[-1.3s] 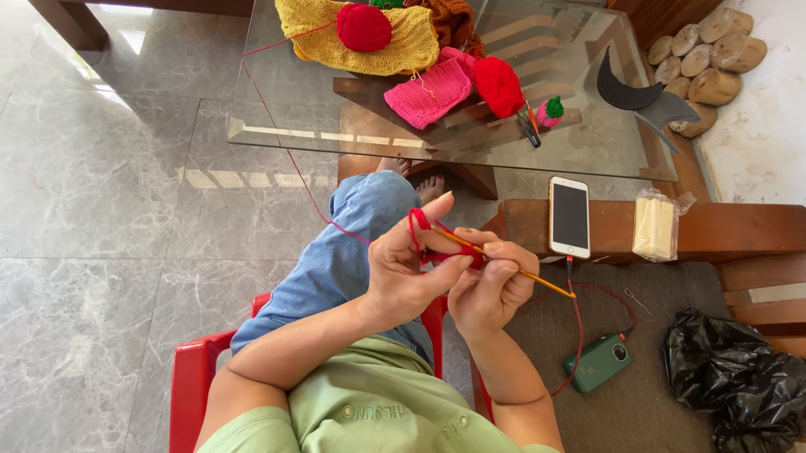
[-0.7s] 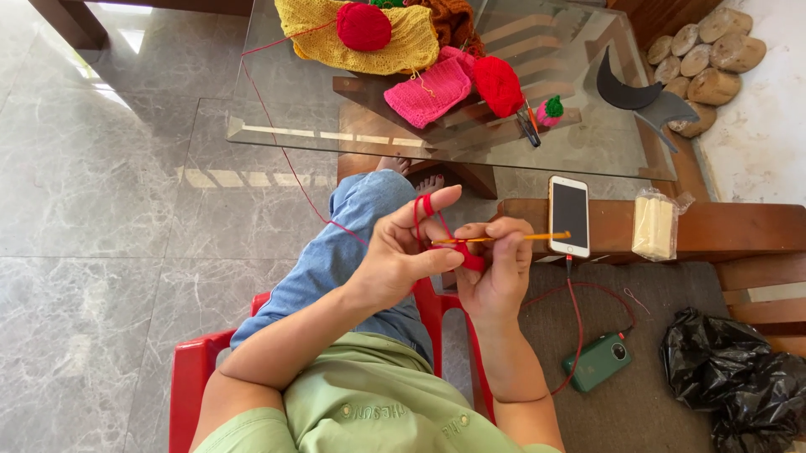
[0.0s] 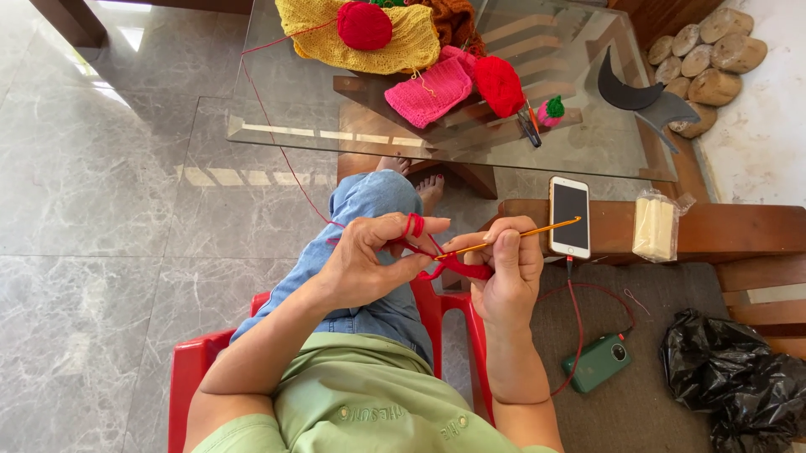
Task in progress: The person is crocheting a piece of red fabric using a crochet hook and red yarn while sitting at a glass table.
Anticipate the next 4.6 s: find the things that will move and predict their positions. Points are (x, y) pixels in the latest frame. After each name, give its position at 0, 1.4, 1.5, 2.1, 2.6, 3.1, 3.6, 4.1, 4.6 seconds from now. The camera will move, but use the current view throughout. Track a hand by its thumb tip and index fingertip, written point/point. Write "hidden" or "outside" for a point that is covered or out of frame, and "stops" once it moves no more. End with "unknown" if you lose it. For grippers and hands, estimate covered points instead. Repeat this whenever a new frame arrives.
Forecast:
orange crochet hook: (508, 238) (496, 269) (484, 275) (499, 268) (514, 248) (497, 245) (506, 249) (498, 281) (500, 271)
small red crochet piece: (463, 267) (453, 255) (450, 245) (458, 253) (463, 262) (467, 263) (475, 268) (466, 268) (461, 264)
left hand: (431, 260)/(443, 244) (434, 245)/(439, 233) (433, 237)/(433, 214) (438, 249)/(434, 204) (438, 252)/(435, 233) (439, 268)/(437, 244) (414, 293)/(427, 190) (463, 262)/(408, 156) (448, 264)/(399, 158)
right hand: (515, 233)/(498, 239) (473, 259)/(467, 251) (462, 265)/(462, 251) (491, 268)/(476, 253) (520, 250)/(497, 248) (512, 240)/(486, 242) (518, 245)/(496, 249) (486, 277)/(479, 265) (508, 280)/(488, 266)

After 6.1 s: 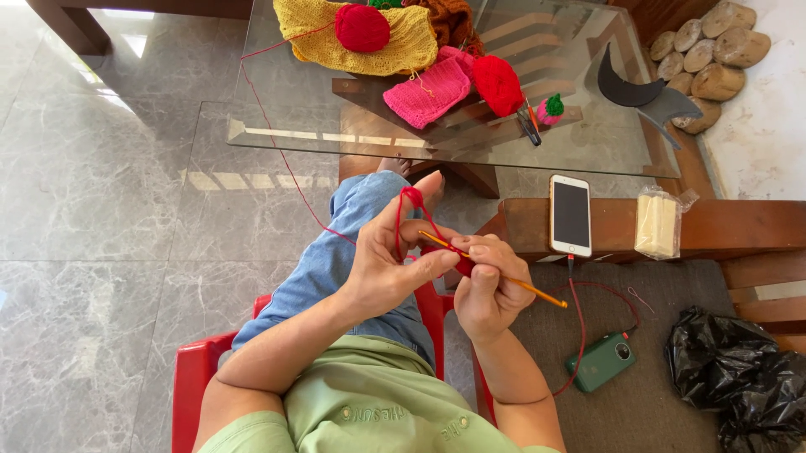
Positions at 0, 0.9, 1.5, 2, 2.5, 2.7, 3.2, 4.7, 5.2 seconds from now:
orange crochet hook: (494, 268) (495, 274) (521, 289) (491, 260) (493, 282) (514, 246) (509, 240) (492, 281) (503, 254)
small red crochet piece: (458, 260) (449, 261) (430, 272) (460, 262) (475, 243) (474, 255) (464, 265) (451, 258) (457, 265)
left hand: (457, 266)/(431, 174) (445, 254)/(416, 167) (431, 260)/(437, 188) (457, 258)/(438, 195) (456, 255)/(450, 192) (449, 259)/(445, 194) (432, 256)/(441, 205) (431, 250)/(427, 192) (436, 255)/(435, 211)
right hand: (487, 266)/(475, 256) (487, 281)/(476, 260) (521, 296)/(501, 277) (504, 266)/(483, 256) (486, 283)/(485, 268) (531, 252)/(509, 241) (524, 234)/(504, 237) (489, 290)/(477, 269) (521, 258)/(500, 252)

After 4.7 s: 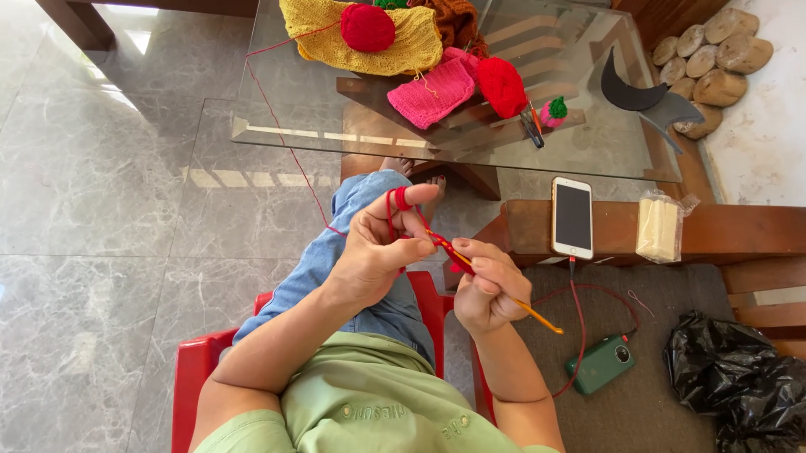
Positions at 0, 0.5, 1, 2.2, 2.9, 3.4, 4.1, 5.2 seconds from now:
orange crochet hook: (495, 281) (506, 254) (489, 254) (512, 287) (498, 265) (461, 266) (497, 265) (473, 262)
small red crochet piece: (455, 257) (460, 264) (462, 260) (447, 261) (463, 262) (449, 248) (456, 250) (411, 255)
left hand: (434, 249)/(431, 191) (439, 254)/(439, 210) (457, 264)/(449, 185) (443, 256)/(429, 179) (458, 269)/(442, 187) (451, 250)/(428, 174) (447, 249)/(426, 175) (406, 251)/(401, 227)
right hand: (492, 289)/(480, 268) (524, 258)/(503, 252) (494, 254)/(478, 247) (509, 285)/(494, 272) (502, 267)/(482, 258) (444, 267)/(447, 252) (493, 271)/(476, 251) (474, 263)/(454, 252)

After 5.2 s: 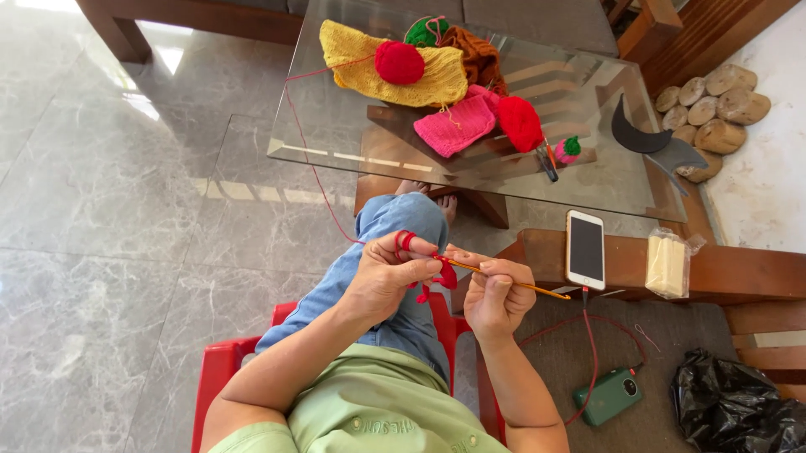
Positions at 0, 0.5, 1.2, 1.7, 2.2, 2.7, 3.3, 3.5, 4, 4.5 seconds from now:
orange crochet hook: (504, 278) (469, 306) (472, 303) (468, 307) (460, 307) (435, 294) (411, 309) (426, 293) (459, 303) (465, 304)
small red crochet piece: (443, 273) (418, 282) (412, 295) (411, 298) (404, 295) (410, 281) (416, 280) (398, 293) (400, 291) (385, 325)
left hand: (437, 270)/(432, 248) (414, 280)/(407, 261) (405, 290)/(404, 267) (402, 297)/(402, 277) (396, 293)/(394, 276) (413, 289)/(394, 233) (401, 292)/(368, 224) (398, 290)/(374, 227) (395, 291)/(382, 233) (381, 318)/(403, 269)
right hand: (505, 279)/(485, 269) (463, 306)/(448, 291) (474, 307)/(454, 296) (461, 306)/(445, 298) (453, 306)/(438, 296) (429, 295)/(419, 282) (403, 306)/(398, 296) (424, 293)/(409, 283) (460, 305)/(441, 297) (472, 305)/(450, 302)

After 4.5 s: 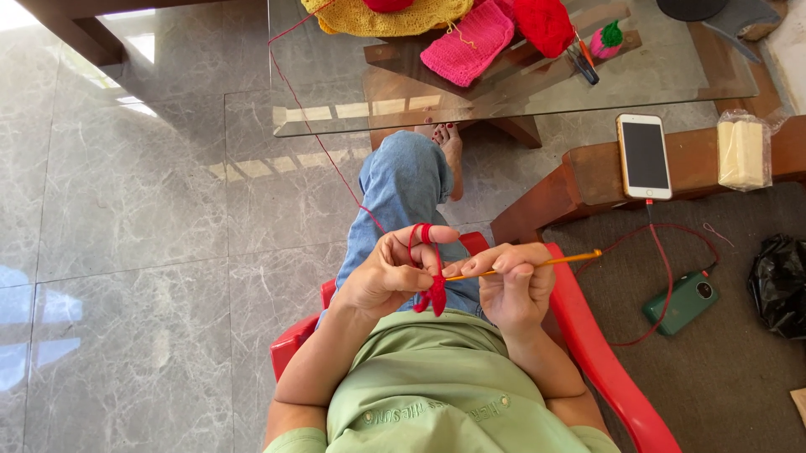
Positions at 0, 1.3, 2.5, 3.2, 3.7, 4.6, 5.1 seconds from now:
orange crochet hook: (521, 267) (515, 251) (495, 244) (512, 246) (516, 253) (485, 267) (513, 249)
small red crochet piece: (435, 293) (434, 292) (465, 265) (469, 271) (469, 271) (457, 254) (462, 264)
left hand: (429, 287)/(444, 232) (438, 280)/(447, 226) (463, 279)/(449, 217) (440, 268)/(448, 244) (437, 265)/(451, 243) (446, 258)/(431, 211) (438, 255)/(436, 227)
right hand: (530, 268)/(504, 265) (522, 251)/(499, 254) (502, 237)/(480, 242) (511, 240)/(497, 245) (511, 247)/(495, 253) (482, 270)/(469, 255) (521, 242)/(503, 248)

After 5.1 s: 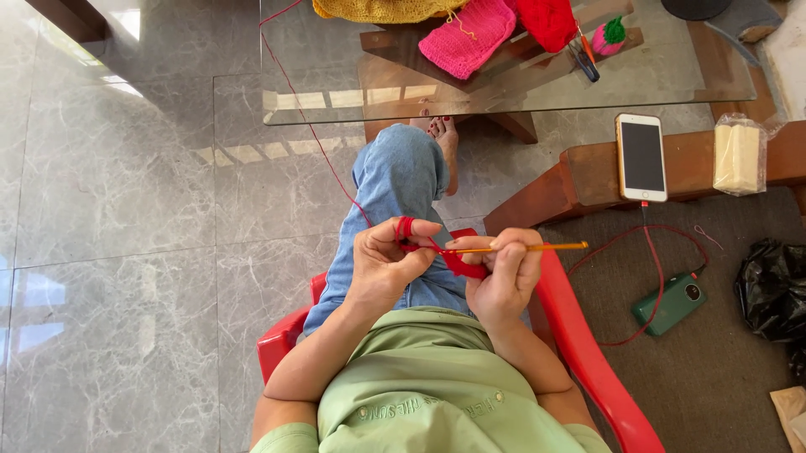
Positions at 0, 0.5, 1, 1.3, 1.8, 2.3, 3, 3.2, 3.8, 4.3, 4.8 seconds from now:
orange crochet hook: (513, 248) (506, 253) (489, 265) (513, 262) (531, 283) (476, 290) (519, 278) (520, 289) (522, 259) (488, 275) (476, 271)
small red crochet piece: (460, 262) (463, 261) (460, 253) (478, 250) (491, 261) (448, 259) (464, 267) (462, 271) (459, 289) (455, 266) (444, 265)
left hand: (436, 252)/(434, 223) (447, 260)/(435, 219) (450, 272)/(442, 242) (427, 249)/(425, 252) (387, 256)/(407, 262) (453, 271)/(387, 184) (453, 264)/(393, 180) (450, 262)/(395, 177) (441, 279)/(428, 195) (456, 271)/(414, 185) (441, 263)/(403, 186)
right hand: (521, 241)/(502, 247) (515, 254)/(493, 249) (478, 256)/(465, 247) (505, 253)/(490, 244) (524, 280)/(510, 264) (460, 286)/(456, 271) (517, 276)/(496, 263) (516, 286)/(498, 273) (529, 257)/(508, 262) (474, 271)/(463, 260) (473, 279)/(453, 260)

